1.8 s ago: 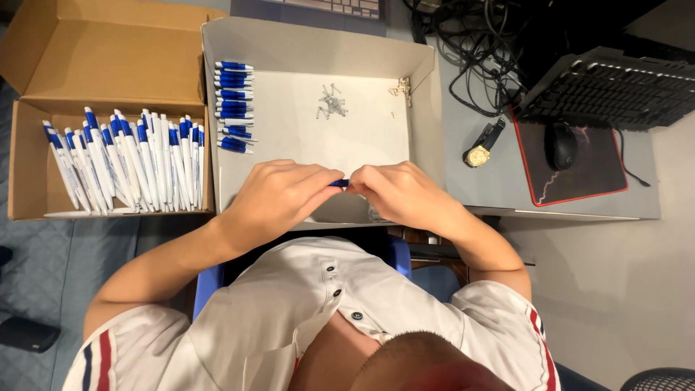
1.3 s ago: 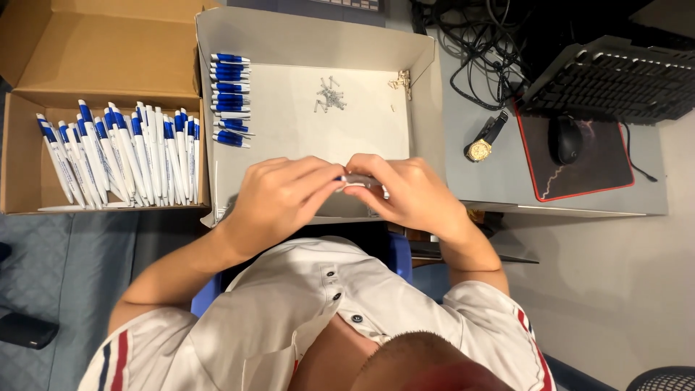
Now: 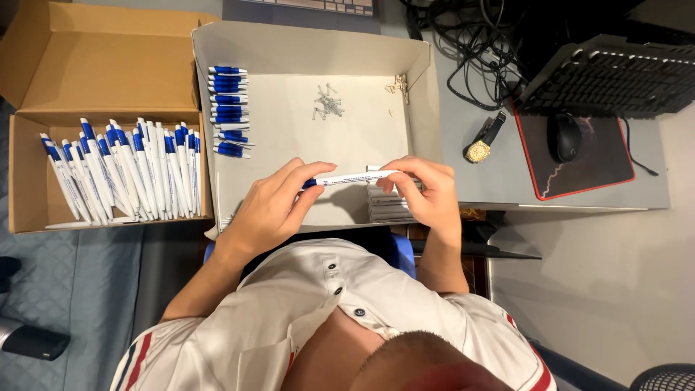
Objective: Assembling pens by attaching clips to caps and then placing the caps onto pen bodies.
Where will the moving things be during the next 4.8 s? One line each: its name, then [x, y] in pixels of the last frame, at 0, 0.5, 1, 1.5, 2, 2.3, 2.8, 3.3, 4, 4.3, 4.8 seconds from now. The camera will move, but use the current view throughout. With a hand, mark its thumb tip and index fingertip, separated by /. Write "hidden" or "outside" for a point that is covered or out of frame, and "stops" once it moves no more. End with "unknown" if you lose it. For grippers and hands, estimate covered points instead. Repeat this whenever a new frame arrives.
left hand: [319, 188]/[333, 167] [328, 194]/[337, 177] [328, 196]/[331, 181] [317, 184]/[322, 180] [314, 176]/[322, 185] [328, 189]/[328, 179] [327, 192]/[331, 178] [331, 195]/[331, 184] [324, 183]/[325, 186] [324, 182]/[322, 189] [327, 185]/[327, 185]
right hand: [389, 171]/[379, 173] [389, 167]/[387, 192] [391, 168]/[402, 204] [375, 182]/[377, 162] [377, 174]/[373, 171] [378, 172]/[373, 171] [381, 171]/[375, 185] [387, 171]/[399, 204] [375, 184]/[371, 172] stops

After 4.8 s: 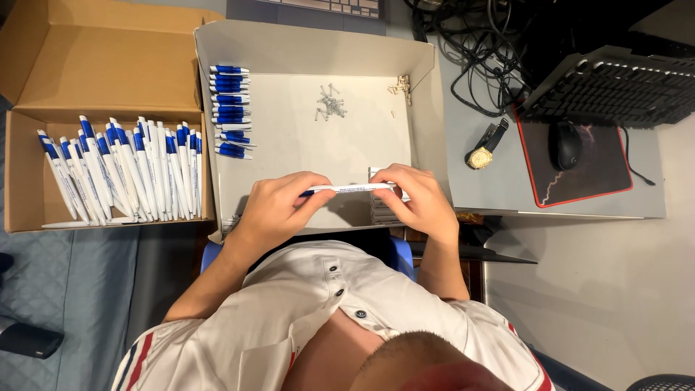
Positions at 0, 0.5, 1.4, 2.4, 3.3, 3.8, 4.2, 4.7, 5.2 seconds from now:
white pen with blue cap: [347, 188] [351, 190] [347, 182] [344, 178] [348, 182] [305, 181] [103, 148] [103, 156] [122, 153]
left hand: [329, 191]/[329, 191] [333, 197]/[334, 190] [323, 187]/[332, 165] [314, 184]/[321, 165] [320, 186]/[327, 172] [279, 183]/[273, 165] [78, 129]/[37, 110] [85, 114]/[85, 91] [108, 110]/[110, 98]
right hand: [376, 187]/[372, 183] [380, 185]/[373, 189] [381, 182]/[381, 191] [377, 178]/[376, 175] [382, 180]/[376, 181] [368, 190]/[362, 190] [365, 191]/[359, 190] [383, 180]/[380, 174] [382, 171]/[384, 172]

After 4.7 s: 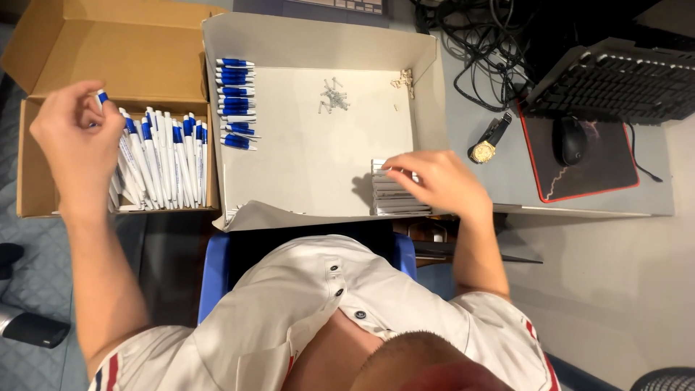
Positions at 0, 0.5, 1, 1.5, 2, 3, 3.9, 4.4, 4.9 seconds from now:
white pen with blue cap: [119, 147] [136, 145] [141, 144] [141, 145] [110, 145] [106, 151] stops
left hand: [102, 108]/[103, 85] [123, 106]/[125, 93] [147, 107]/[129, 89] [140, 108]/[125, 93] [96, 101]/[90, 90] [92, 112]/[73, 99] [290, 183]/[292, 178] [285, 214]/[284, 210] [284, 206]/[282, 212]
right hand: [390, 174]/[387, 169] [389, 167]/[390, 168] [391, 175]/[397, 169] [392, 177]/[401, 180] [394, 176]/[401, 180] [393, 171]/[391, 152] [398, 175]/[395, 160] stops

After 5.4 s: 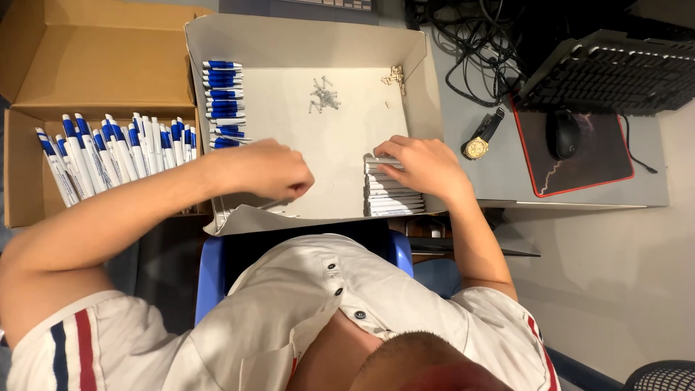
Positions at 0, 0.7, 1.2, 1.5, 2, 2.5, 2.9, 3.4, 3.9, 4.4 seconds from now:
thin white ink refill: [278, 202] [365, 164] [374, 161] stops
left hand: [292, 194]/[287, 198] [357, 154]/[354, 154] [365, 153]/[364, 154] [373, 163]/[366, 150] [299, 105]/[298, 96] [305, 112]/[305, 107] [308, 106]/[308, 102] [300, 100]/[308, 105] [295, 101]/[308, 97] [293, 90]/[301, 100]
right hand: [383, 168]/[383, 158] [374, 169]/[377, 168] [379, 171]/[380, 172] [379, 169]/[384, 176] stops

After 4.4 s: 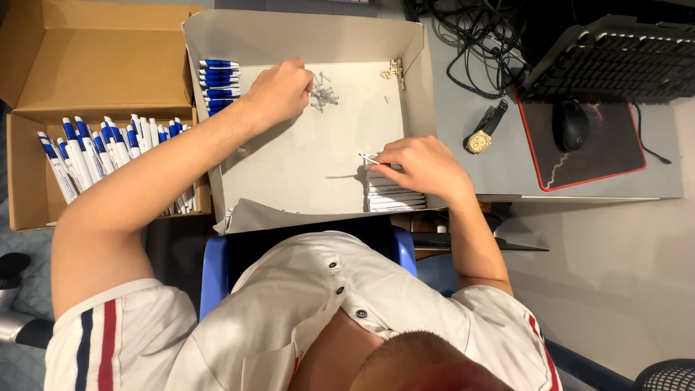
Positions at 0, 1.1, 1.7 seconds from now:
small metal spring: [311, 89] [359, 161] [361, 160]
left hand: [292, 88]/[300, 98] [349, 163]/[345, 166] [351, 165]/[344, 169]

